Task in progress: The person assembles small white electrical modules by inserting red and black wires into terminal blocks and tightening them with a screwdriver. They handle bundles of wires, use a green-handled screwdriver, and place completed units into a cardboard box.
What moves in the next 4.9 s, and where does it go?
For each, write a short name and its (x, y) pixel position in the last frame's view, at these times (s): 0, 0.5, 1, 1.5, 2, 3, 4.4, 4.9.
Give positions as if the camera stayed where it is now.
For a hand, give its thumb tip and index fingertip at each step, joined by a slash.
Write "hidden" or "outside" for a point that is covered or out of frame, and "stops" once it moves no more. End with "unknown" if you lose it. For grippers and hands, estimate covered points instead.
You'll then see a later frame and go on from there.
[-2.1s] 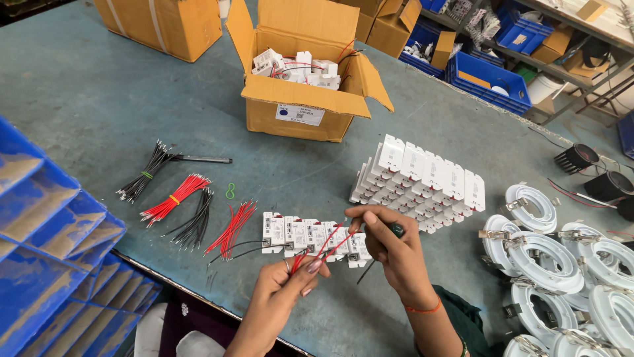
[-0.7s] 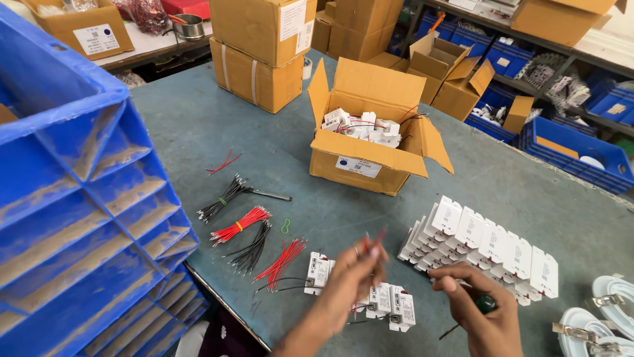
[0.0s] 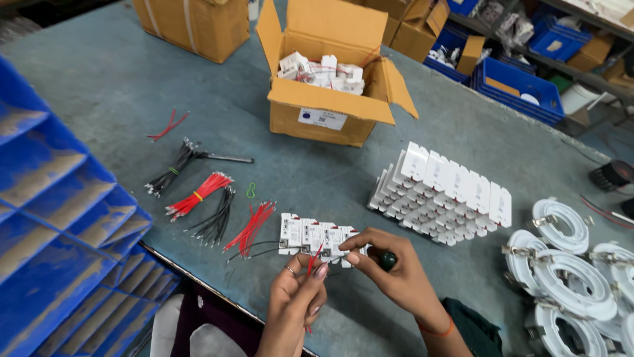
green-handled screwdriver: (382, 259) (384, 267) (408, 236) (426, 257) (411, 227) (400, 256) (385, 258) (383, 258)
short red wire: (315, 258) (326, 266) (335, 276) (330, 281) (333, 284) (319, 275) (355, 274) (357, 270)
left hand: (322, 270)/(323, 270) (335, 278)/(340, 280) (343, 285)/(349, 287) (337, 286)/(342, 291) (341, 287)/(341, 292) (319, 281)/(324, 281) (354, 276)/(352, 275) (355, 277)/(353, 275)
right hand: (349, 257)/(344, 252) (348, 268)/(347, 265) (391, 226)/(390, 223) (383, 231)/(384, 232) (391, 217)/(391, 235) (439, 216)/(426, 252) (416, 217)/(410, 256) (410, 218)/(407, 255)

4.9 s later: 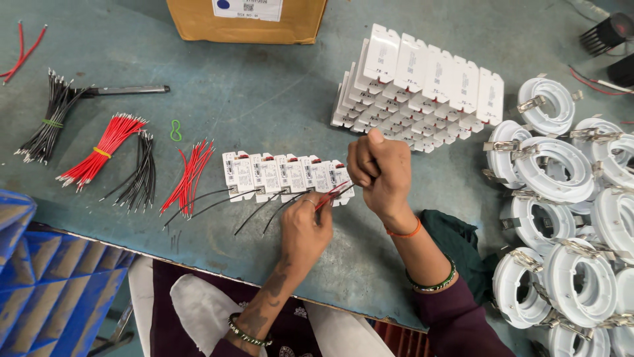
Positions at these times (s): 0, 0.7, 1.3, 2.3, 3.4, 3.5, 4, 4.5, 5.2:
green-handled screwdriver: (354, 184) (352, 191) (342, 185) (341, 185) (337, 186) (335, 186) (335, 187) (339, 184) (318, 180)
short red wire: (329, 196) (329, 232) stops
short red wire: hidden (273, 210) (288, 205) (294, 202) (301, 196) (303, 196) (306, 194) (276, 203) (276, 203)
short red wire: hidden hidden hidden hidden hidden hidden hidden (259, 189) (281, 193)
white electrical module: (341, 183) (345, 193) (338, 199) stops
left hand: (328, 202)/(326, 201) (288, 201)/(284, 191) (295, 201)/(293, 197) (299, 202)/(299, 197) (305, 196)/(303, 190) (305, 196)/(305, 191) (307, 197)/(306, 194) (250, 206)/(253, 193) (279, 198)/(278, 191)
right hand: (381, 133)/(380, 176) (361, 131)/(368, 173) (386, 143)/(374, 180) (384, 147)/(375, 183) (379, 143)/(374, 183) (379, 143)/(373, 184) (379, 145)/(374, 186) (404, 139)/(388, 182) (366, 135)/(359, 176)

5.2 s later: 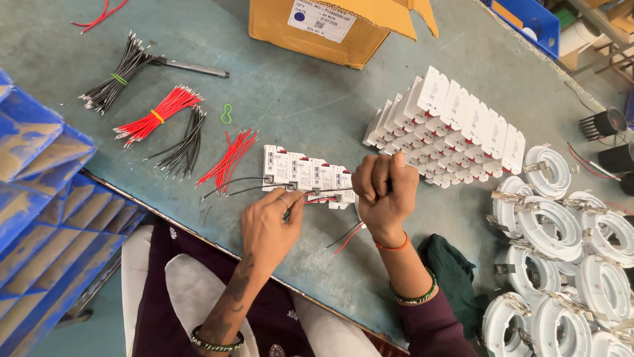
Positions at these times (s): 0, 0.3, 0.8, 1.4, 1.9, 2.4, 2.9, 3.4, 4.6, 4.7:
few short red wires: hidden hidden hidden hidden hidden hidden hidden (231, 151) (249, 144) (250, 151)
left hand: (301, 199)/(300, 192) (300, 200)/(299, 191) (302, 200)/(300, 191) (303, 200)/(303, 192) (304, 200)/(304, 192) (307, 202)/(307, 196) (311, 201)/(309, 194) (227, 150)/(216, 150) (245, 151)/(242, 145) (250, 156)/(248, 150)
right hand: (404, 157)/(385, 193) (396, 157)/(380, 194) (390, 157)/(376, 194) (395, 160)/(383, 199) (395, 156)/(384, 197) (394, 159)/(383, 200) (392, 156)/(379, 195) (381, 147)/(371, 186) (387, 156)/(374, 192) (390, 156)/(375, 193)

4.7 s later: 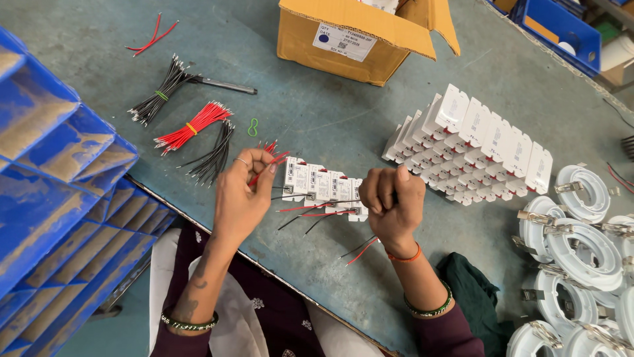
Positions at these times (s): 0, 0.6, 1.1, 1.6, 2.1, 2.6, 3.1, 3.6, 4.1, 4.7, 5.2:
green-handled screwdriver: (356, 200) (332, 192) (330, 193) (326, 195) (328, 195) (327, 195) (328, 194) (314, 175) (309, 179) stops
few short red wires: (272, 162) (300, 193) (304, 188) (307, 189) (309, 193) (309, 194) (296, 200) (287, 189) (284, 194) (288, 199) (289, 200)
left hand: (272, 166)/(271, 161) (303, 199)/(301, 193) (302, 198)/(300, 193) (305, 197)/(301, 191) (303, 201)/(300, 195) (304, 203)/(301, 197) (289, 204)/(292, 194) (276, 194)/(289, 171) (278, 192)/(288, 176) (275, 201)/(281, 185) (277, 203)/(284, 185)
right hand: (407, 171)/(392, 207) (374, 155)/(366, 193) (369, 157)/(366, 194) (364, 166)/(362, 202) (365, 166)/(362, 204) (366, 166)/(364, 204) (367, 164)/(363, 202) (350, 126)/(347, 168) (340, 131)/(341, 172) (341, 132)/(340, 173) (336, 136)/(338, 177)

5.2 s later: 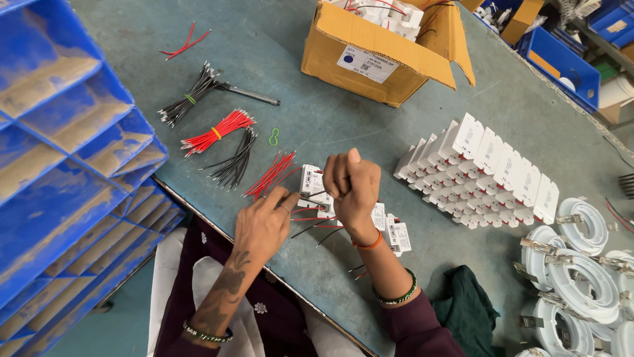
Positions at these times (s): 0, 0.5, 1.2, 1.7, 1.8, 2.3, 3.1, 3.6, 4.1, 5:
green-handled screwdriver: (323, 192) (321, 186) (314, 193) (452, 241) (416, 237) (411, 257) (395, 258) (421, 294) (415, 264) (417, 250)
short red wire: (361, 275) (361, 275) (361, 275) (361, 275) (361, 275) (361, 275) (354, 252) (350, 239) (347, 236) hidden
few short red wires: (300, 209) (301, 211) (302, 210) (296, 210) (296, 210) (306, 209) (308, 222) (310, 219) (313, 215) (359, 190)
white electrical module: (398, 236) (398, 236) (398, 236) (398, 236) (392, 239) (399, 233) (387, 242) (383, 241) (382, 237) (359, 228)
white electrical module: (377, 216) (377, 216) (377, 216) (377, 216) (377, 216) (377, 216) (377, 216) (377, 216) (379, 211) (401, 200)
white electrical module: hidden hidden hidden (354, 207) (354, 207) (354, 207) (354, 207) (354, 207) (351, 204) (365, 157)
white electrical module: (326, 205) (326, 205) (326, 205) (326, 205) (326, 205) (326, 205) (326, 205) (326, 205) (333, 198) (344, 215)
white electrical module: (311, 184) (311, 184) (311, 184) (311, 184) (311, 184) (311, 184) (301, 191) (300, 192) (295, 195) (323, 156)
left hand: (287, 212)/(296, 195) (288, 207)/(296, 195) (293, 206)/(301, 194) (279, 200)/(282, 179) (283, 202)/(285, 178) (294, 221)/(300, 201) (299, 223)/(296, 205) (319, 228)/(304, 205) (330, 241)/(321, 227) (346, 176)/(345, 169)
right hand: (356, 153)/(353, 191) (358, 157)/(354, 196) (343, 159)/(343, 196) (406, 227)/(416, 240) (390, 227)/(392, 221) (362, 251)/(356, 220) (340, 251)/(334, 228) (360, 259)/(363, 244) (352, 251)/(353, 242) (387, 231)/(387, 231)

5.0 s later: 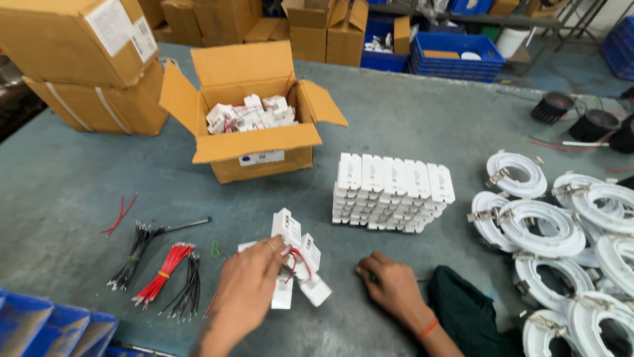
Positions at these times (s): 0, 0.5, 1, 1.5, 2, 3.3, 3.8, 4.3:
green-handled screwdriver: (376, 280) (372, 283) (374, 282) (382, 308) stops
few short red wires: (295, 258) (283, 53) hidden hidden hidden hidden hidden hidden
white electrical module: (315, 290) (306, 82) hidden hidden hidden hidden hidden hidden
white electrical module: (309, 256) (294, 61) hidden hidden hidden hidden hidden hidden
white electrical module: (287, 228) (276, 25) hidden hidden hidden hidden hidden hidden
white electrical module: (282, 291) (284, 91) hidden hidden hidden hidden hidden hidden
row of white modules: (395, 178) (395, 178) (395, 178) (395, 178) (392, 176) (318, 276) stops
left hand: (280, 252)/(281, 244) (263, 40)/(262, 48) (193, 101)/(202, 94) (315, 158)/(305, 166) (354, 155)/(338, 180) (284, 280)/(280, 292) (286, 270)/(275, 286) (278, 320)/(274, 282)
right hand: (361, 271)/(362, 271) (351, 277)/(353, 273) (349, 276)/(352, 275) (384, 246)/(389, 239) (444, 175)/(443, 177) (360, 264)/(369, 250) (362, 245)/(370, 241) (374, 278)/(379, 267)

